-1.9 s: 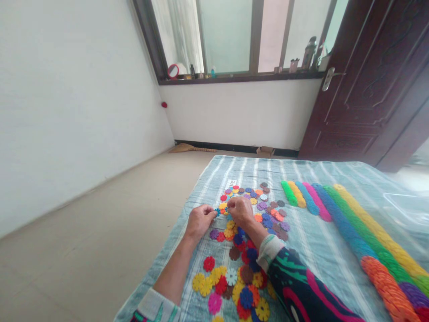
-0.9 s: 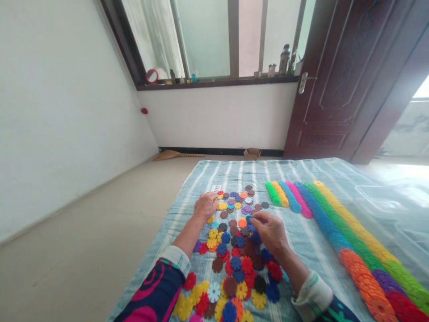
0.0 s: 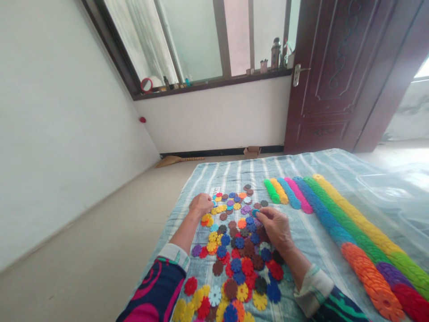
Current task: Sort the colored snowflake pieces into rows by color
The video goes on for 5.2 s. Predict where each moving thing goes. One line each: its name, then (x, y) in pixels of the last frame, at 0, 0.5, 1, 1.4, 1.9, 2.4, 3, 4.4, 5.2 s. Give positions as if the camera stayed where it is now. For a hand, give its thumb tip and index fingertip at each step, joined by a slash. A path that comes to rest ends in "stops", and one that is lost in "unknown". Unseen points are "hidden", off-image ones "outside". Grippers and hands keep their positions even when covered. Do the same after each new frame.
blue snowflake piece: (255, 213) (254, 212) (254, 211) (255, 211) (248, 212) (247, 215) (293, 202) hidden hidden
blue snowflake piece: hidden hidden (214, 201) (212, 199) (228, 202) (245, 218) (293, 202) hidden hidden
blue snowflake piece: hidden hidden hidden hidden hidden hidden hidden (245, 217) (295, 204)
left hand: (210, 207)/(212, 205) (213, 199)/(214, 196) (219, 199)/(213, 198) (215, 197)/(211, 195) (227, 201)/(225, 201) (249, 218)/(243, 217) (233, 212)/(232, 213) (245, 216)/(241, 221) (272, 217)/(274, 218)
right hand: (257, 212)/(256, 215) (257, 212)/(256, 215) (257, 211)/(256, 214) (257, 210)/(256, 214) (251, 212)/(250, 215) (249, 218)/(246, 220) (296, 202)/(294, 200) (249, 218)/(245, 218) (299, 200)/(298, 195)

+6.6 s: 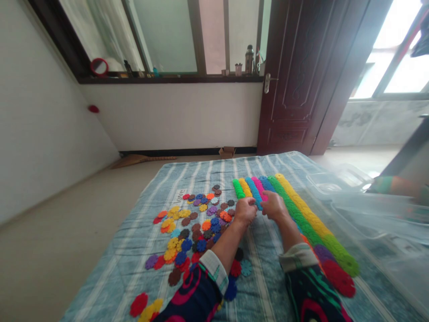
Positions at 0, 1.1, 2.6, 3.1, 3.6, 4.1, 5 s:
green snowflake piece: hidden hidden hidden hidden hidden (203, 258) (216, 262)
left hand: (256, 208)/(258, 201) (162, 269)/(165, 269) (216, 294)/(225, 283) (222, 291)/(224, 273) (204, 282)/(211, 284) (203, 261)/(204, 257) (210, 255)/(215, 259)

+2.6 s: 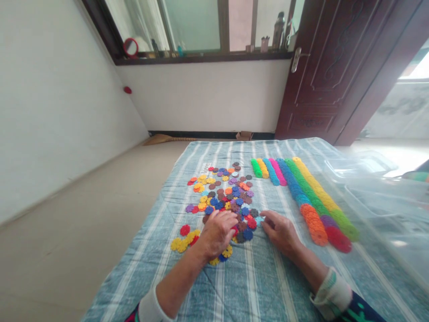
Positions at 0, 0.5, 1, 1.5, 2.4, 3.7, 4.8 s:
green snowflake piece: hidden hidden hidden (225, 207) (235, 211) (232, 209) (257, 175)
left hand: (233, 232)/(241, 227) (238, 230)/(240, 220) (225, 222)/(230, 225) (224, 212)/(224, 210) (230, 208)/(233, 212) (229, 209)/(230, 210) (196, 201)/(194, 204)
right hand: (264, 222)/(259, 217) (264, 222)/(259, 218) (264, 222)/(259, 218) (254, 217)/(250, 221) (243, 213)/(245, 219) (238, 211)/(236, 210) (261, 175)/(259, 175)

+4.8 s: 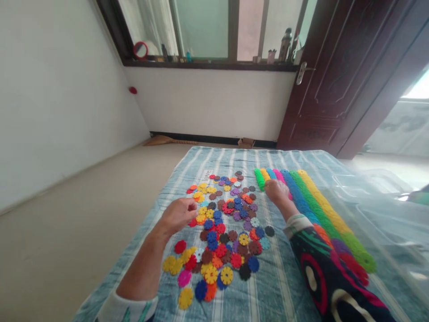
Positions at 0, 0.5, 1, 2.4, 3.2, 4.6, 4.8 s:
yellow snowflake piece: hidden hidden (202, 213) (236, 217) (270, 188) stops
yellow snowflake piece: hidden hidden hidden hidden hidden (214, 214) (232, 222)
left hand: (197, 213)/(195, 216) (201, 221)/(199, 222) (200, 214)/(197, 217) (234, 221)/(228, 219) (208, 202)/(205, 205) (216, 215)/(211, 213) (232, 225)/(229, 221)
right hand: (267, 187)/(265, 187) (235, 203)/(236, 207) (212, 215)/(212, 213) (232, 220)/(233, 218) (273, 186)/(271, 186) (238, 230)/(241, 232) (233, 218)/(237, 221)

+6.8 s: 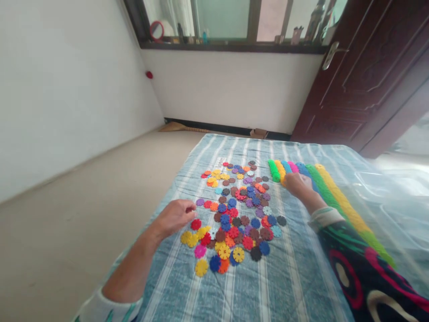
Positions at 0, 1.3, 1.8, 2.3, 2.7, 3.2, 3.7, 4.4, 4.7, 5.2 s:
yellow snowflake piece: (202, 233) hidden (202, 231) (204, 228) (216, 215) (243, 216) (283, 183) stops
yellow snowflake piece: (192, 240) hidden hidden (202, 231) (215, 215) (243, 216) (283, 183) stops
light blue snowflake piece: hidden hidden hidden hidden hidden hidden (204, 237) (204, 237) (205, 236) (243, 221)
left hand: (196, 215)/(194, 218) (189, 253)/(186, 251) (189, 255)/(193, 248) (208, 235)/(207, 232) (219, 219)/(220, 217) (238, 224)/(233, 220) (195, 230)/(189, 238) (203, 240)/(198, 242) (202, 238)/(197, 239) (241, 221)/(235, 225)

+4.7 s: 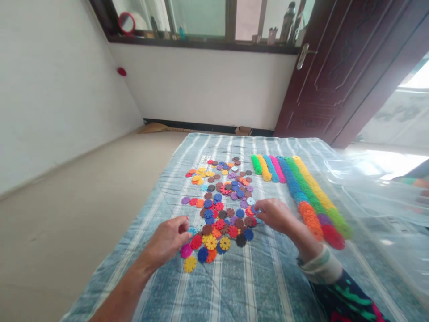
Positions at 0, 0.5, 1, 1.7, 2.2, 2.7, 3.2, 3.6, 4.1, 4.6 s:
light blue snowflake piece: (192, 232) (227, 213) (251, 206) (276, 179) stops
light blue snowflake piece: (258, 218) (257, 217) (251, 206) (276, 179) stops
left hand: (190, 234)/(184, 237) (225, 214)/(220, 218) (250, 209)/(247, 209) (239, 200)/(237, 202) (221, 189)/(220, 192) (189, 183)/(191, 186) (195, 185)/(192, 184) (191, 186)/(188, 185) (194, 182)/(191, 180) (196, 184)/(197, 183)
right hand: (259, 214)/(254, 213) (261, 218)/(258, 215) (248, 207)/(253, 205) (278, 179)/(275, 179) (276, 179)/(272, 173) (247, 194)/(247, 195) stops

